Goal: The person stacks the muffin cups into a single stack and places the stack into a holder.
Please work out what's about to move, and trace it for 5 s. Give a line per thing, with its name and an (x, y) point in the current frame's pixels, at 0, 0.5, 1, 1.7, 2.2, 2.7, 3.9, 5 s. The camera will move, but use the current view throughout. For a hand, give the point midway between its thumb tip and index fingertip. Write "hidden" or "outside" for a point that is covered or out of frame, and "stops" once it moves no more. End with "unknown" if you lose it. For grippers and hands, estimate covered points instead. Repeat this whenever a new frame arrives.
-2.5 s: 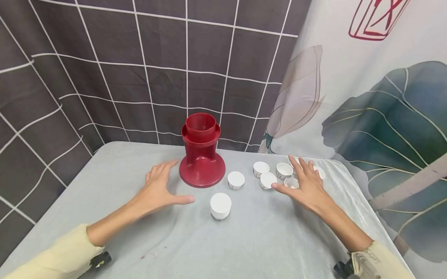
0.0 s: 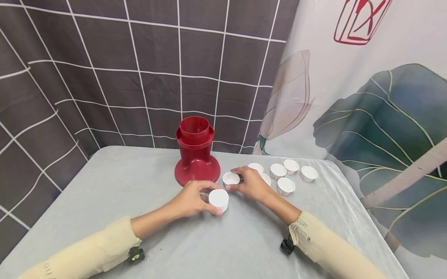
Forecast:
white paper muffin cup: (231, 180) (233, 172) (232, 171) (225, 186) (221, 192) (219, 197) stops
right hand: (231, 181) (232, 172) (233, 172) (225, 189) (221, 194) (221, 198) stops

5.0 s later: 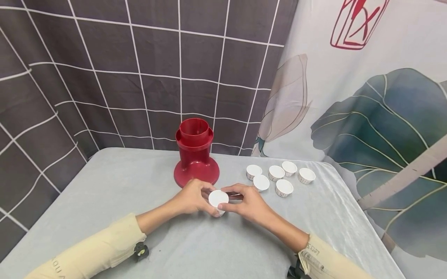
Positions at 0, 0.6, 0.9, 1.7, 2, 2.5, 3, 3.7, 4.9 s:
right hand: (222, 200) (227, 202) (230, 202) (247, 191) (255, 184) (263, 178) (262, 181) (258, 184) (252, 185)

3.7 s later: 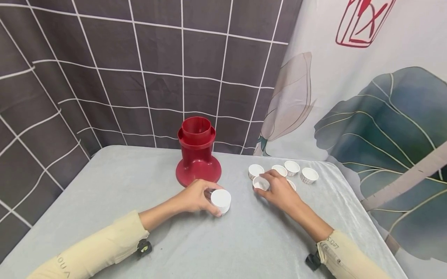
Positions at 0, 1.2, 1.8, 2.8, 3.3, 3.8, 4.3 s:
white paper muffin cup: (261, 184) (256, 186) (249, 187) (246, 187) (244, 185) (239, 182) (230, 185)
right hand: (260, 183) (255, 185) (248, 186) (245, 186) (242, 184) (237, 181) (226, 185)

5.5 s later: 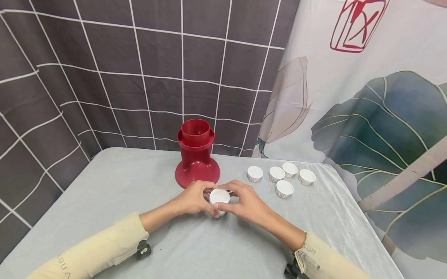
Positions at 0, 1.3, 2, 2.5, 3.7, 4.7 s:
right hand: (218, 198) (221, 202) (220, 202) (220, 200) (223, 199) (233, 187)

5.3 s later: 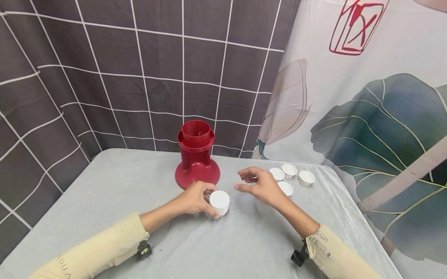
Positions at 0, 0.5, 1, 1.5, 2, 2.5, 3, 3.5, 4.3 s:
right hand: (240, 181) (247, 174) (254, 171) (256, 169) (255, 171) (254, 172) (254, 173) (253, 174) (248, 175)

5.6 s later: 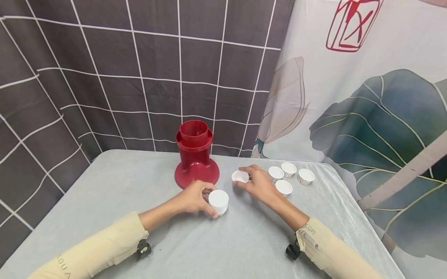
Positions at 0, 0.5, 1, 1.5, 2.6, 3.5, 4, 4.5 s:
white paper muffin cup: (240, 178) (236, 177) (231, 179) (225, 182) (220, 189) (219, 198) stops
right hand: (240, 176) (234, 175) (230, 177) (224, 181) (217, 189) (217, 198) stops

